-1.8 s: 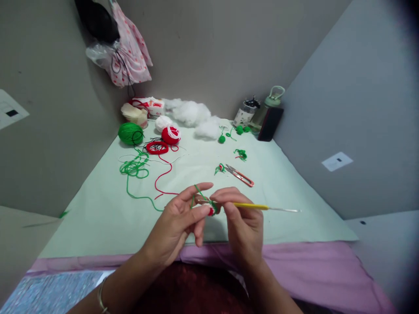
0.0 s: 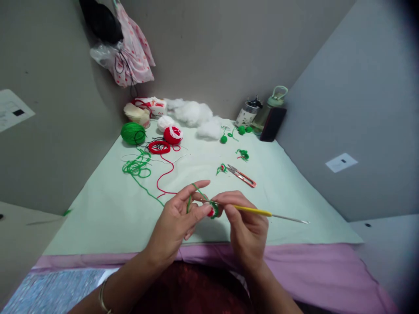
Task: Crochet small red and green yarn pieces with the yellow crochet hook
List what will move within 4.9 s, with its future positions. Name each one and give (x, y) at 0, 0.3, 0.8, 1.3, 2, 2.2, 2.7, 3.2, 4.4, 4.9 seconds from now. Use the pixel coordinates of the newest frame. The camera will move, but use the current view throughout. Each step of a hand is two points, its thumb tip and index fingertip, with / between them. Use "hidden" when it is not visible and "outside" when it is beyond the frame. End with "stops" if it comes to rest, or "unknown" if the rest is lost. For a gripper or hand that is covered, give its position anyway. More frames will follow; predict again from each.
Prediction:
yellow crochet hook: (253, 211) (262, 209) (252, 196) (257, 239) (244, 231) (260, 216) (251, 197) (223, 252) (252, 197) (224, 256)
small red, white and green crochet piece: (213, 209) (205, 204) (211, 208) (208, 208) (207, 205) (205, 204) (210, 209) (205, 207) (208, 208) (204, 207)
left hand: (215, 204)/(210, 183) (211, 200)/(212, 189) (214, 204)/(215, 191) (214, 205)/(207, 184) (214, 204)/(211, 185) (210, 199)/(212, 188) (212, 206)/(212, 192) (211, 206)/(208, 187) (211, 205)/(210, 191) (212, 205)/(210, 187)
right hand: (222, 206)/(213, 204) (231, 204)/(223, 202) (238, 195)/(226, 201) (224, 219)/(211, 214) (215, 212)/(207, 206) (229, 207)/(221, 204) (236, 198)/(225, 202) (211, 220)/(200, 212) (235, 198)/(224, 203) (210, 220)/(201, 213)

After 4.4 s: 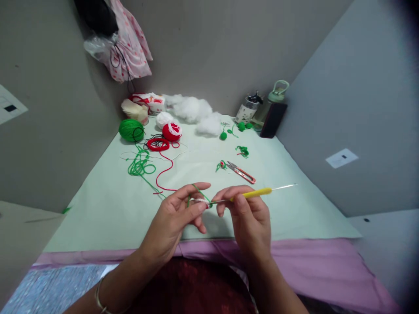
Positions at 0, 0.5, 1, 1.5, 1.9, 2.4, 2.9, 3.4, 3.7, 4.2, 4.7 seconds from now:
yellow crochet hook: (253, 194) (224, 251) (248, 222) (250, 204) (259, 207) (256, 202) (257, 211) (249, 192) (256, 220) (256, 201) (260, 203)
right hand: (235, 194)/(224, 199) (210, 216)/(200, 209) (217, 208)/(207, 204) (225, 198)/(217, 198) (232, 204)/(221, 202) (231, 200)/(220, 200) (227, 203)/(219, 199) (234, 191)/(223, 195) (228, 210)/(215, 205) (232, 199)/(220, 200) (232, 199)/(223, 199)

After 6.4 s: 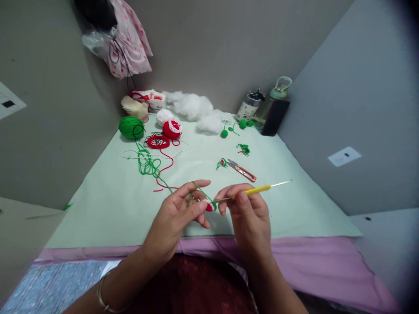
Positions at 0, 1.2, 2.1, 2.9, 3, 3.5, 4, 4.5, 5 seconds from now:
yellow crochet hook: (253, 190) (251, 220) (247, 237) (258, 212) (262, 198) (253, 193) (222, 243) (232, 231) (246, 194)
small red, white and green crochet piece: (211, 206) (211, 204) (204, 199) (206, 199) (207, 200) (209, 205) (205, 200) (202, 197) (209, 203)
right hand: (238, 191)/(228, 197) (225, 203)/(216, 199) (215, 213)/(205, 205) (229, 202)/(220, 197) (234, 196)/(225, 197) (235, 193)/(224, 196) (213, 213)/(203, 205) (213, 207)/(205, 199) (224, 191)/(217, 193)

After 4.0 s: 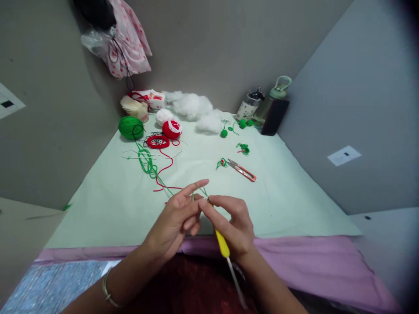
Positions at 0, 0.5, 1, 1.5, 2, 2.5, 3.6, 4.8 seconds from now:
yellow crochet hook: (222, 242) (231, 231) (246, 194) (254, 220) (256, 227) (218, 244) (247, 195) (260, 203)
right hand: (213, 213)/(202, 205) (213, 206)/(205, 198) (223, 191)/(216, 193) (224, 208)/(213, 203) (224, 214)/(213, 208) (207, 215)/(197, 208) (228, 193)/(219, 194) (237, 199)/(228, 200)

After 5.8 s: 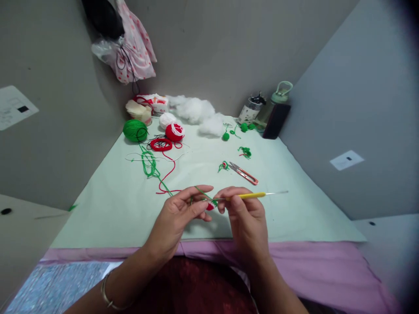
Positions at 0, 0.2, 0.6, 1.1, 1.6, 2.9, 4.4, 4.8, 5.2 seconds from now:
yellow crochet hook: (249, 196) (247, 191) (245, 242) (252, 205) (254, 202) (249, 199) (264, 206) (230, 249) (249, 205)
right hand: (233, 195)/(224, 196) (235, 192)/(226, 197) (219, 217)/(207, 208) (226, 201)/(216, 199) (231, 201)/(223, 202) (231, 195)/(224, 198) (237, 205)/(228, 205) (216, 218)/(210, 208) (226, 201)/(219, 201)

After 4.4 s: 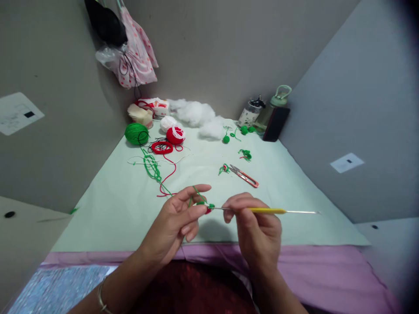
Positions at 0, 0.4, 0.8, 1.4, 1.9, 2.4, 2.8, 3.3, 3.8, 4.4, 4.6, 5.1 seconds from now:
yellow crochet hook: (264, 210) (231, 253) (250, 209) (260, 211) (264, 246) (250, 249) (258, 229) (252, 211) (247, 248) (250, 200) (248, 207) (249, 198)
small red, white and green crochet piece: (208, 208) (206, 208) (212, 212) (207, 213) (206, 208) (202, 205) (202, 204) (211, 214) (209, 214) (214, 218) (217, 220) (214, 214)
left hand: (211, 207)/(210, 190) (215, 207)/(216, 193) (214, 208)/(215, 192) (209, 206)/(210, 192) (211, 208)/(208, 188) (207, 210)/(207, 188) (209, 209)/(208, 188) (215, 213)/(211, 186) (216, 214)/(213, 184) (218, 216)/(213, 185) (221, 221)/(214, 183) (213, 209)/(210, 185)
right hand: (237, 208)/(228, 209) (217, 221)/(211, 211) (227, 205)/(219, 204) (235, 210)/(224, 210) (228, 227)/(215, 222) (219, 225)/(207, 223) (225, 218)/(212, 218) (227, 207)/(219, 208) (220, 219)/(210, 212) (236, 203)/(224, 208) (228, 210)/(219, 210) (234, 199)/(227, 204)

